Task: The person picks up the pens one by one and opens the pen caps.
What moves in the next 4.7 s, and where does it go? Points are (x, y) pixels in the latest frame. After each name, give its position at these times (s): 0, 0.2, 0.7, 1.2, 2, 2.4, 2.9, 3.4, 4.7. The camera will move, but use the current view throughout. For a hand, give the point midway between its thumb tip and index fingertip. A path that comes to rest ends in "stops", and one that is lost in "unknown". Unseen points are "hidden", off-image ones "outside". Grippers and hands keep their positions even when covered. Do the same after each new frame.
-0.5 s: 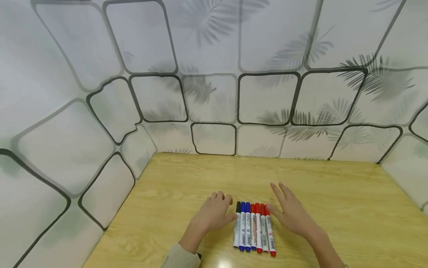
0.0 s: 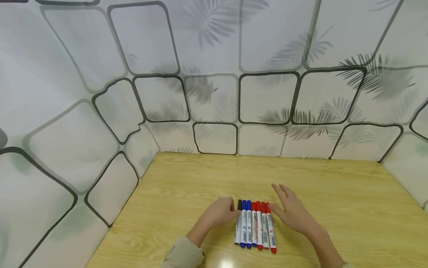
white marker with black tip: (238, 226) (238, 226) (233, 224) (227, 217) (233, 197) (237, 198) (240, 200) (244, 202) (248, 206)
black marker cap: (239, 205) (239, 205) (239, 205) (236, 198) (247, 186) (252, 189) (257, 194) (263, 201) (265, 207)
left hand: (236, 214) (236, 217) (235, 219) (231, 211) (239, 195) (242, 196) (245, 199) (250, 202) (253, 206)
right hand: (270, 193) (270, 194) (270, 194) (270, 194) (267, 193) (266, 192) (263, 192) (260, 195) (255, 206)

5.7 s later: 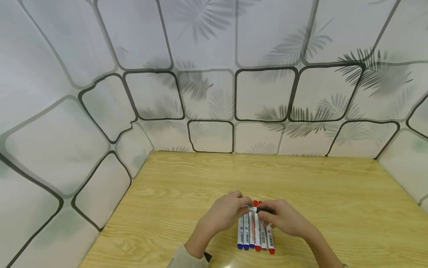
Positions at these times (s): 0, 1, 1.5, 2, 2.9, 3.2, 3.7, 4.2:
white marker with black tip: (247, 209) (250, 211) (249, 211) (210, 189) (216, 188) (216, 187) (212, 187) (209, 184)
black marker cap: (265, 211) (266, 213) (263, 212) (297, 193) (295, 190) (296, 188) (296, 189) (294, 191)
left hand: (252, 210) (252, 212) (249, 213) (210, 190) (217, 189) (217, 189) (214, 189) (211, 185)
right hand: (255, 212) (262, 218) (261, 219) (294, 197) (287, 190) (288, 188) (288, 189) (286, 190)

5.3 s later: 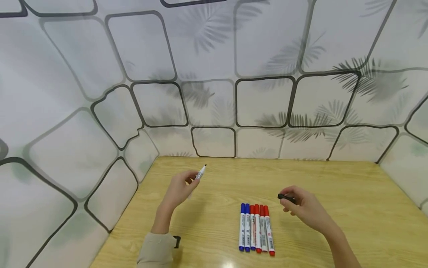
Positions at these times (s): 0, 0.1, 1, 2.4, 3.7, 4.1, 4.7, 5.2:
white marker with black tip: (198, 177) (196, 177) (183, 181) (176, 180) stops
black marker cap: (287, 198) (286, 199) (281, 202) (282, 204) (281, 204) (281, 205) (282, 204) (286, 202)
left hand: (200, 177) (199, 175) (184, 177) (176, 178) (175, 180) (175, 180) (173, 175) (174, 169)
right hand: (280, 198) (279, 198) (274, 202) (274, 203) (273, 204) (273, 204) (274, 203) (279, 201)

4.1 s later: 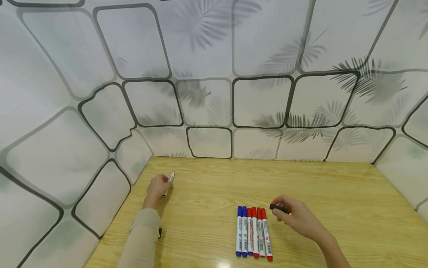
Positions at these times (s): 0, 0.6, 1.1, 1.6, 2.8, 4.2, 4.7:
black marker cap: (279, 208) (281, 207) (285, 205) (298, 203) (329, 193) stops
left hand: (170, 182) (168, 177) (168, 171) (173, 171) (194, 188) (201, 197) (200, 196)
right hand: (271, 208) (272, 207) (277, 204) (290, 200) (326, 187) (329, 191) (330, 189)

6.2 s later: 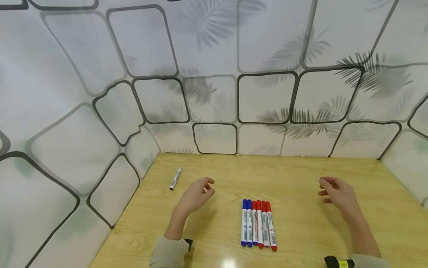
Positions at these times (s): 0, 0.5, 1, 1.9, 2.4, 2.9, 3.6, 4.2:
white marker with blue end: (244, 226) (244, 226) (244, 226) (243, 225) (240, 222) (236, 217) (240, 207) (246, 210)
blue marker cap: (245, 204) (245, 204) (245, 204) (244, 204) (243, 202) (245, 199) (250, 187) (264, 196)
left hand: (215, 186) (232, 199) (242, 218) (242, 225) (238, 221) (238, 214) (244, 200) (252, 207)
right hand: (319, 179) (305, 180) (294, 186) (291, 190) (289, 191) (290, 192) (288, 193) (281, 194)

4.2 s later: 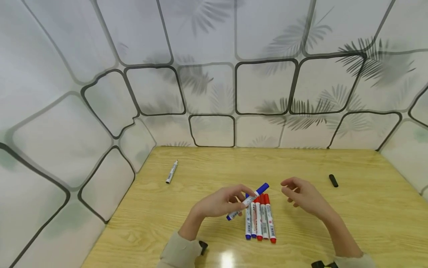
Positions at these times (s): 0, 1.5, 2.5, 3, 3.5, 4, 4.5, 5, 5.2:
white marker with blue end: (245, 204) (246, 203) (252, 205) (216, 188) (229, 191) (229, 192) (229, 193) (229, 191) (228, 189)
blue marker cap: (263, 189) (268, 206) (268, 208) (306, 194) (297, 193) (299, 194) stops
left hand: (251, 200) (249, 203) (248, 209) (215, 193) (230, 192) (230, 192) (231, 194) (231, 193) (231, 190)
right hand: (280, 187) (258, 209) (264, 215) (299, 201) (293, 199) (294, 201) (293, 201) (289, 201) (288, 201)

